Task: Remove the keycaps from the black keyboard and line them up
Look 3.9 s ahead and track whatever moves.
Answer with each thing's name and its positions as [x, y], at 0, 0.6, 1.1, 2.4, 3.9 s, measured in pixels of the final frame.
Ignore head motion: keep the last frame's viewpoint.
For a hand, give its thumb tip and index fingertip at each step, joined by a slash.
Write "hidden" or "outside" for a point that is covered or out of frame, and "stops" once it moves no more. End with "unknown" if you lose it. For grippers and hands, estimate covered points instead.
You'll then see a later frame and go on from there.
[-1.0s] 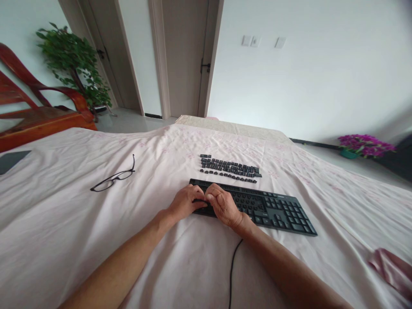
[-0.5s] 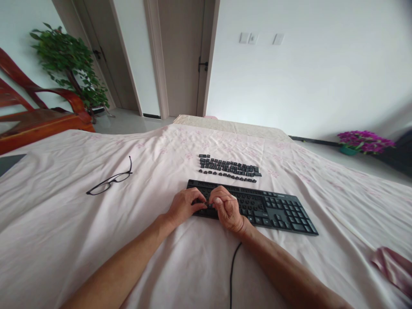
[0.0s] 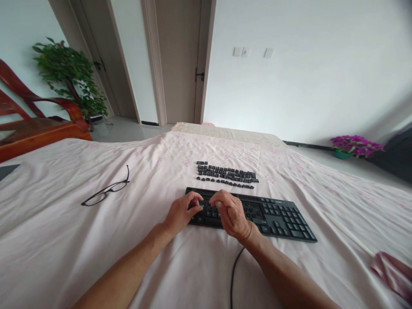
small metal prying tool: [210, 206] [204, 195] hidden [219, 152] hidden
black keycap: hidden [202, 198] [214, 163] [208, 163] [208, 163]
left hand: [201, 208]/[202, 201] [202, 201]/[199, 186] [196, 197]/[200, 187] [196, 198]/[202, 192] [209, 214]/[207, 214]
right hand: [217, 202]/[209, 204] [206, 200]/[205, 199] [217, 163]/[217, 163] [216, 150]/[212, 160] [205, 209]/[206, 215]

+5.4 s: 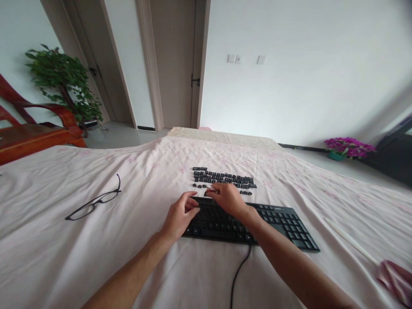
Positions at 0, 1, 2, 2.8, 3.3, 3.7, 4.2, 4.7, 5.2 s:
black keyboard: [248, 224] [237, 217] [247, 226] [246, 226] [245, 226] [245, 226] [248, 225] [246, 224] [242, 218]
small metal prying tool: [211, 188] hidden [211, 216] hidden hidden hidden [211, 213] [213, 189] hidden
black keycap: [206, 194] [209, 168] stops
black keycap: hidden hidden hidden hidden hidden hidden hidden [209, 196] [214, 170]
left hand: [196, 208]/[197, 194] [187, 199]/[190, 193] [200, 217]/[206, 216] [207, 228]/[207, 223] [207, 226]/[207, 224] [213, 227]/[209, 225] [204, 216]/[206, 204] [200, 208]/[201, 194] [193, 204]/[197, 197]
right hand: [208, 192]/[210, 193] [211, 166]/[212, 167] [210, 215]/[209, 219] [204, 218]/[203, 224] [208, 218]/[207, 225] [216, 219]/[212, 227] [214, 214]/[209, 217] [212, 195]/[211, 195] [218, 168]/[217, 169]

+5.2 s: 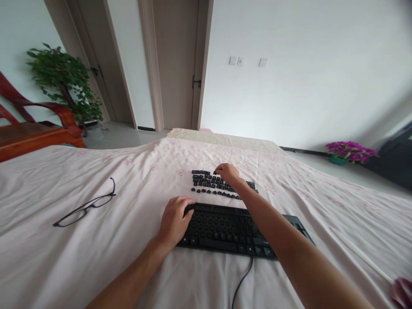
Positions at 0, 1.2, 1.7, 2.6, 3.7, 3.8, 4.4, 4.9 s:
black keyboard: [243, 230] [244, 233] [249, 241] [246, 240] [245, 238] [244, 238] [244, 235] [243, 233]
left hand: [191, 211]/[196, 204] [187, 207]/[192, 201] [184, 206]/[187, 199] stops
right hand: [219, 172]/[217, 172] [231, 182]/[229, 181] [310, 219]/[304, 213] [310, 230]/[303, 225] [308, 227]/[302, 223] [308, 226]/[302, 224] stops

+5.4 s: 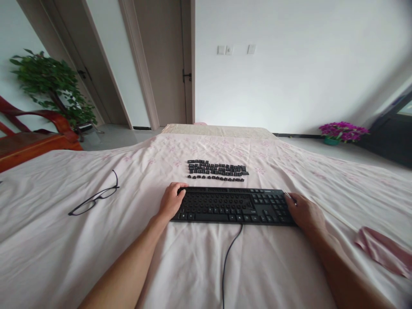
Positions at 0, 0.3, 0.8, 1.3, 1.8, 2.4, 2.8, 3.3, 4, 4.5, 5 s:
small metal prying tool: [291, 197] [279, 198] [254, 198] [218, 203] [216, 204] [214, 206] [212, 208] [206, 193] [222, 166] hidden hidden
black keycap: hidden hidden hidden hidden hidden hidden hidden [205, 197] [216, 171] [212, 161] [210, 162]
left hand: [183, 190]/[188, 186] [183, 191]/[188, 186] [182, 191]/[187, 186] [194, 194]/[200, 192] [210, 211]/[211, 210] [213, 212]/[211, 209] [211, 212]/[208, 209] [205, 200]/[203, 198] [196, 197]/[200, 192] [191, 194]/[195, 191] [191, 194]/[196, 193]
right hand: [286, 195]/[285, 196] [290, 191]/[287, 189] [255, 194]/[254, 194] [220, 199]/[216, 200] [208, 202]/[206, 206] [216, 205]/[212, 208] [219, 204]/[213, 206] [213, 197]/[208, 198] [217, 172]/[216, 171] [215, 160]/[214, 159] [213, 160]/[213, 160]

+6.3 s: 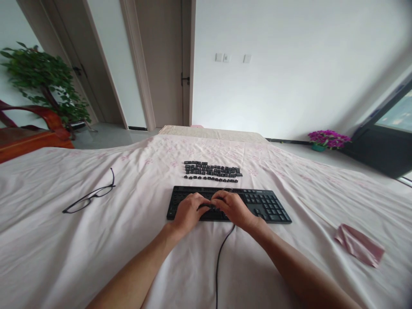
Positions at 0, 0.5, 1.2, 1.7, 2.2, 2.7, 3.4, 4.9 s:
small metal prying tool: hidden hidden hidden [208, 192] [218, 167] hidden hidden hidden
black keycap: hidden hidden hidden [205, 195] [213, 170] [211, 163] stops
left hand: [208, 208]/[210, 205] [210, 208]/[209, 209] [210, 208]/[210, 206] [206, 196]/[205, 196] [204, 196]/[204, 191] [203, 197]/[206, 196] [204, 199]/[207, 198] [218, 209]/[215, 208]
right hand: [213, 200]/[212, 203] [209, 204]/[208, 209] [213, 209]/[212, 212] [211, 194]/[208, 193] [215, 170]/[212, 170] [213, 162]/[212, 162] [219, 158]/[214, 168] [215, 201]/[214, 208]

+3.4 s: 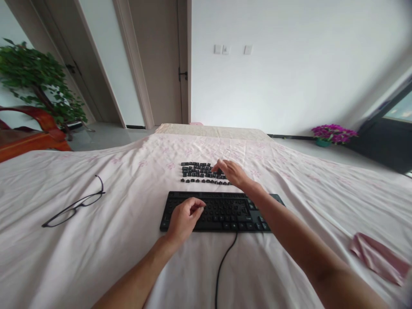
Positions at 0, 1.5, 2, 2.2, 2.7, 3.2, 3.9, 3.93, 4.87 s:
small metal prying tool: hidden hidden hidden [216, 211] [211, 203] hidden hidden hidden [226, 212]
black keycap: hidden hidden hidden hidden [207, 207] [219, 166] [213, 164] [213, 164] [216, 169]
left hand: [201, 208]/[205, 206] [217, 219]/[213, 217] [217, 220]/[217, 218] [212, 214]/[214, 204] [210, 208]/[205, 191] [208, 208]/[209, 196] [208, 209]/[214, 204] [208, 209]/[214, 204] [215, 223]/[219, 213]
right hand: [218, 160]/[212, 171] [213, 212]/[212, 220] [226, 212]/[220, 221] [221, 211]/[216, 214] [211, 209]/[209, 206] [221, 166]/[220, 166] [216, 161]/[216, 162] [216, 160]/[216, 162] [229, 211]/[227, 212]

